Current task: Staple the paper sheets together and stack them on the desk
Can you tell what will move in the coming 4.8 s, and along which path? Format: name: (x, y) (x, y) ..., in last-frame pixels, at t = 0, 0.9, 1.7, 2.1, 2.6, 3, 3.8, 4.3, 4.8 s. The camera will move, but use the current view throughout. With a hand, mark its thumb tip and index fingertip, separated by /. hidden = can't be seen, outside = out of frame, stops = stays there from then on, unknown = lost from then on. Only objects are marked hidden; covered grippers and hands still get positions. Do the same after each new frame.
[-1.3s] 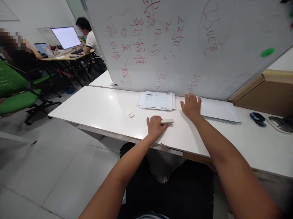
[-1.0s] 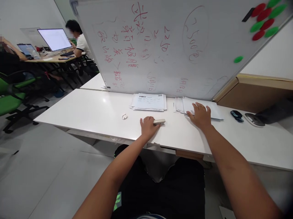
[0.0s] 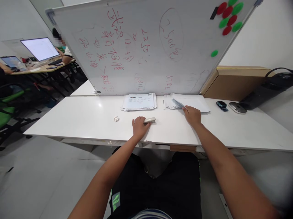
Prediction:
bundle of white paper sheets: (190, 103) (190, 103) (190, 104) (190, 103) (189, 104) (189, 103) (193, 106) (172, 135) (180, 153)
left hand: (149, 123)/(147, 121) (150, 123)/(147, 121) (150, 123)/(147, 121) (150, 123)/(147, 121) (149, 123)/(147, 121) (150, 123)/(147, 121) (150, 122)/(146, 119) (164, 142)/(172, 139) (160, 158)/(161, 155)
right hand: (184, 108)/(184, 107) (184, 108)/(184, 107) (186, 108)/(187, 111) (186, 108)/(187, 111) (184, 109)/(185, 109) (183, 110)/(182, 108) (190, 106)/(188, 109) (174, 153)/(171, 142) (182, 160)/(181, 154)

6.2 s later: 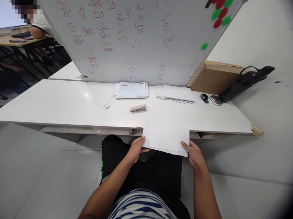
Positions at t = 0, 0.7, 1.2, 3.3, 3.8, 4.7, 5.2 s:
bundle of white paper sheets: (166, 137) (165, 137) (186, 139) (169, 120) (168, 124) (163, 126) (166, 123)
right hand: (181, 141)/(181, 138) (181, 142)/(181, 140) (207, 156)/(208, 152) (189, 132)/(186, 129) (187, 134)/(186, 130) (184, 137)/(184, 131) (176, 136)/(178, 130)

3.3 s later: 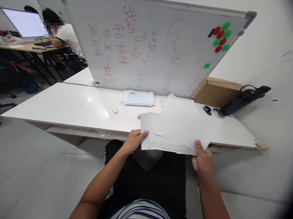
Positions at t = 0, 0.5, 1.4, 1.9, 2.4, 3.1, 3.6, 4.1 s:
bundle of white paper sheets: (178, 128) (177, 132) (172, 133) (175, 130) (156, 126) (157, 121) (164, 127) (163, 125)
left hand: (148, 131)/(148, 138) (148, 134)/(149, 141) (149, 134)/(151, 138) (150, 133)/(150, 137) (144, 122)/(143, 118) (147, 125)/(145, 123) (150, 129)/(149, 131) (152, 129)/(150, 133)
right hand: (197, 141)/(193, 137) (194, 142)/(193, 139) (192, 145)/(191, 140) (183, 144)/(185, 139) (165, 125)/(165, 121) (166, 126)/(166, 122) (168, 130)/(169, 127) (170, 131)/(168, 131)

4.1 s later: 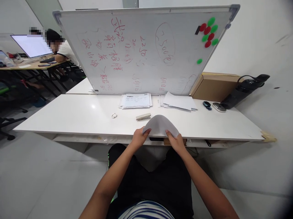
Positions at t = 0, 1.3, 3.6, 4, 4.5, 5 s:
beige stapler: (143, 117) (147, 123) stops
bundle of white paper sheets: (160, 125) (168, 143) (168, 132) (168, 134) (182, 132) (180, 131)
left hand: (150, 129)/(149, 133) (151, 115)/(150, 117) (156, 118)/(152, 113) (156, 117)/(152, 113) (144, 107)/(148, 109) (152, 112)/(156, 115)
right hand: (167, 130)/(166, 130) (174, 150)/(174, 150) (208, 152)/(203, 150) (181, 142)/(180, 146) (194, 144)/(193, 144) (192, 143)/(192, 144)

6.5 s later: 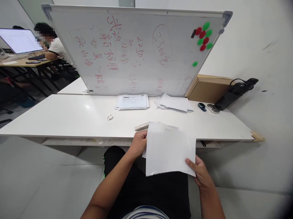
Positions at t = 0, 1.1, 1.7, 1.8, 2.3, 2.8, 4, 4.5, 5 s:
bundle of white paper sheets: (170, 150) (162, 142) (167, 137) (171, 134) (170, 128) (164, 127) (158, 133) (136, 94) (133, 100)
left hand: (157, 136)/(154, 140) (144, 133)/(145, 131) (151, 141)/(152, 135) (152, 138)/(153, 134) (152, 134)/(153, 131) (152, 131)/(151, 130) (126, 125)/(129, 125) (124, 117)/(124, 116) (124, 116)/(123, 115)
right hand: (185, 158)/(183, 152) (179, 148)/(178, 144) (176, 144)/(181, 133) (178, 138)/(186, 125) (172, 131)/(173, 128) (169, 133)/(171, 131) (172, 142)/(172, 145) (143, 101)/(144, 100) (159, 103)/(161, 98)

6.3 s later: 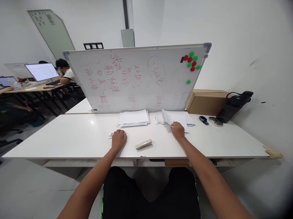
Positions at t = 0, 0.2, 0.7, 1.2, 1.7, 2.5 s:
pale blue sheets with red stamp: (175, 120) (169, 124) (170, 162) (168, 157) (170, 163) (170, 164)
left hand: (124, 134)/(124, 133) (124, 134)/(124, 133) (131, 145)/(133, 148) (152, 164)/(155, 163) (147, 159)/(150, 166) (146, 159)/(153, 160)
right hand: (174, 127)/(172, 128) (171, 133)/(173, 134) (179, 163)/(182, 158) (186, 166)/(186, 157) (191, 167)/(190, 162) (192, 168)/(192, 164)

